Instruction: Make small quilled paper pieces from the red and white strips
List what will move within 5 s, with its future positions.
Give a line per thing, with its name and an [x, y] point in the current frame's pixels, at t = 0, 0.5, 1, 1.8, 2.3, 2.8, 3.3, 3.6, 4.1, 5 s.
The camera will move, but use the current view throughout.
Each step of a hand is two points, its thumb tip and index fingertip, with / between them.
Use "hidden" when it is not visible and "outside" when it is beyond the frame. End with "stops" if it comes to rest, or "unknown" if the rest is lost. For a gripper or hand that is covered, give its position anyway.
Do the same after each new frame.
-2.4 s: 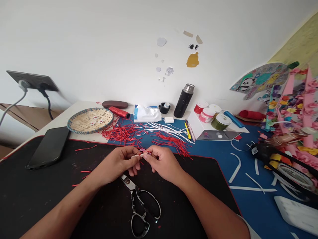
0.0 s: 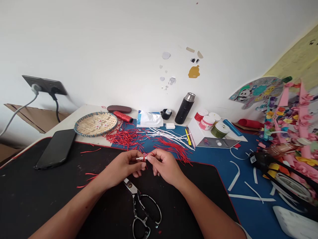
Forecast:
small red and white paper strip piece: [143, 159] [142, 158] [143, 157] [142, 159] [142, 158] [144, 158] [144, 158] [144, 158] [143, 158] [124, 136]
left hand: [150, 165]/[145, 164] [148, 159]/[144, 160] [149, 158]/[143, 159] [148, 161]/[144, 162] [148, 162]/[146, 160] [149, 160]/[144, 163] [147, 157]/[143, 162] [146, 157]/[142, 162] [146, 156]/[142, 160] [126, 138]/[121, 145]

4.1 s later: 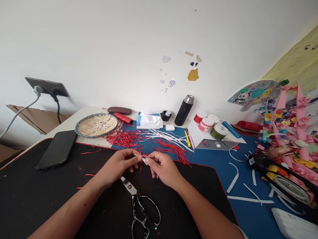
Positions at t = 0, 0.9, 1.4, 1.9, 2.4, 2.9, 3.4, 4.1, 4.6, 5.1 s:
pink tweezers: [146, 156] [148, 158] [146, 157] [148, 161] [144, 162] [147, 170] [149, 158] [151, 161] [151, 158] [155, 153]
small red and white paper strip piece: [143, 159] [124, 137] [131, 143] [140, 154] [136, 150] [141, 155] [135, 148] [137, 152] [138, 153] [139, 156]
left hand: [145, 157]/[142, 162] [126, 139]/[121, 146] [131, 141]/[125, 149] [139, 149]/[136, 155] [136, 145]/[134, 152] [142, 150]/[138, 154] [133, 147]/[134, 148] [138, 147]/[134, 151] [139, 148]/[137, 150] [140, 151]/[139, 151]
right hand: [144, 159]/[148, 164] [149, 154]/[150, 159] [148, 158]/[148, 161] [151, 163]/[151, 162] [146, 164]/[146, 166] [144, 166]/[145, 169] [145, 162]/[144, 157] [147, 162]/[145, 164] [146, 161]/[145, 162] [148, 155]/[147, 158]

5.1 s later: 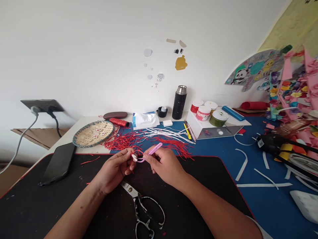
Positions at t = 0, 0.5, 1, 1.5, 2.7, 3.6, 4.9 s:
pink tweezers: [151, 152] [150, 154] [149, 160] [149, 162] [150, 161] [148, 163] [150, 155]
small red and white paper strip piece: [134, 158] [135, 160] [134, 161] [134, 163] [133, 162] [135, 164] [137, 165]
left hand: [134, 153]/[135, 152] [136, 156]/[136, 157] [136, 156]/[136, 158] [135, 157]/[135, 159] [134, 155]/[135, 158] [136, 156]/[136, 158] [140, 163]/[139, 164]
right hand: [144, 155]/[143, 158] [143, 157]/[140, 157] [140, 163]/[136, 161] [139, 165]/[135, 163] [139, 165]/[136, 162] [139, 165]/[135, 166] [142, 160]/[146, 165]

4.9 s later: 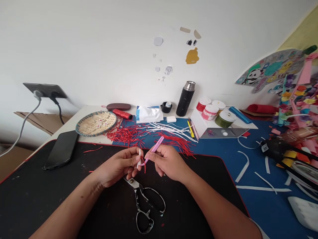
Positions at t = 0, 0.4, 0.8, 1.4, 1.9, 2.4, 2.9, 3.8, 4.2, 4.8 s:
pink tweezers: [154, 150] [152, 153] [148, 155] [146, 158] [147, 164] [149, 172] [149, 175] [148, 158] [149, 154] [153, 150]
small red and white paper strip piece: [140, 159] [141, 161] [140, 161] [134, 151] [134, 151] [135, 151] [136, 152] [135, 151] [138, 155] [140, 160]
left hand: [143, 158]/[141, 158] [145, 164]/[144, 161] [146, 167]/[143, 163] [139, 155]/[137, 151] [139, 149]/[137, 149] [141, 150]/[138, 151] [144, 155]/[139, 153] [144, 152]/[140, 153] [144, 153]/[144, 154] [147, 158]/[145, 161]
right hand: [145, 154]/[148, 160] [143, 154]/[148, 161] [142, 154]/[147, 165] [142, 158]/[141, 160] [142, 160]/[145, 169] [138, 162]/[143, 172] [139, 161]/[142, 174] [141, 160]/[141, 158] [144, 155]/[143, 159] [146, 148]/[151, 155]

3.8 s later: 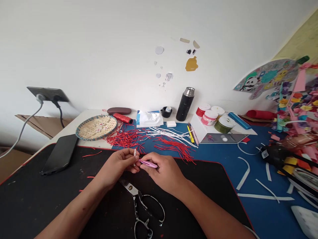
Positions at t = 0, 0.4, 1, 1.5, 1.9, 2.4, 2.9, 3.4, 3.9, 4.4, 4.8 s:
pink tweezers: [148, 163] [150, 159] [154, 155] [150, 157] [147, 157] [145, 157] [144, 162] [143, 163] [141, 164] [147, 173] [147, 175]
small red and white paper strip piece: [135, 156] [138, 160] [140, 166] [140, 169] [137, 165] [135, 163] [136, 160] [136, 162] [136, 162] [136, 160] [135, 160]
left hand: [144, 157]/[140, 158] [144, 158]/[144, 159] [147, 163]/[145, 167] [148, 171]/[146, 169] [145, 164]/[142, 165] [141, 161]/[140, 161] [140, 158]/[141, 158] [139, 157]/[139, 159] [139, 159]/[140, 160] [138, 157]/[138, 157] [138, 156]/[137, 156]
right hand: [141, 165]/[141, 163] [144, 161]/[143, 164] [147, 154]/[151, 161] [146, 153]/[152, 164] [147, 152]/[149, 163] [144, 161]/[145, 153] [142, 163]/[141, 170] [139, 164]/[139, 170] [140, 166]/[140, 171] [139, 167]/[141, 174] [136, 166]/[140, 173]

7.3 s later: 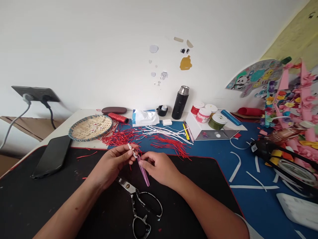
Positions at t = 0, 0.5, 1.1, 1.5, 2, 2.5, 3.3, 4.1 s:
small red and white paper strip piece: [133, 151] [138, 155] [140, 157] [139, 158] [139, 156] [139, 157] [137, 159] [138, 155]
left hand: [136, 152]/[137, 148] [141, 157]/[140, 152] [143, 159]/[142, 154] [144, 160]/[141, 156] [143, 158]/[142, 154] [142, 155]/[141, 157] [141, 154]/[138, 159] [139, 152]/[138, 155]

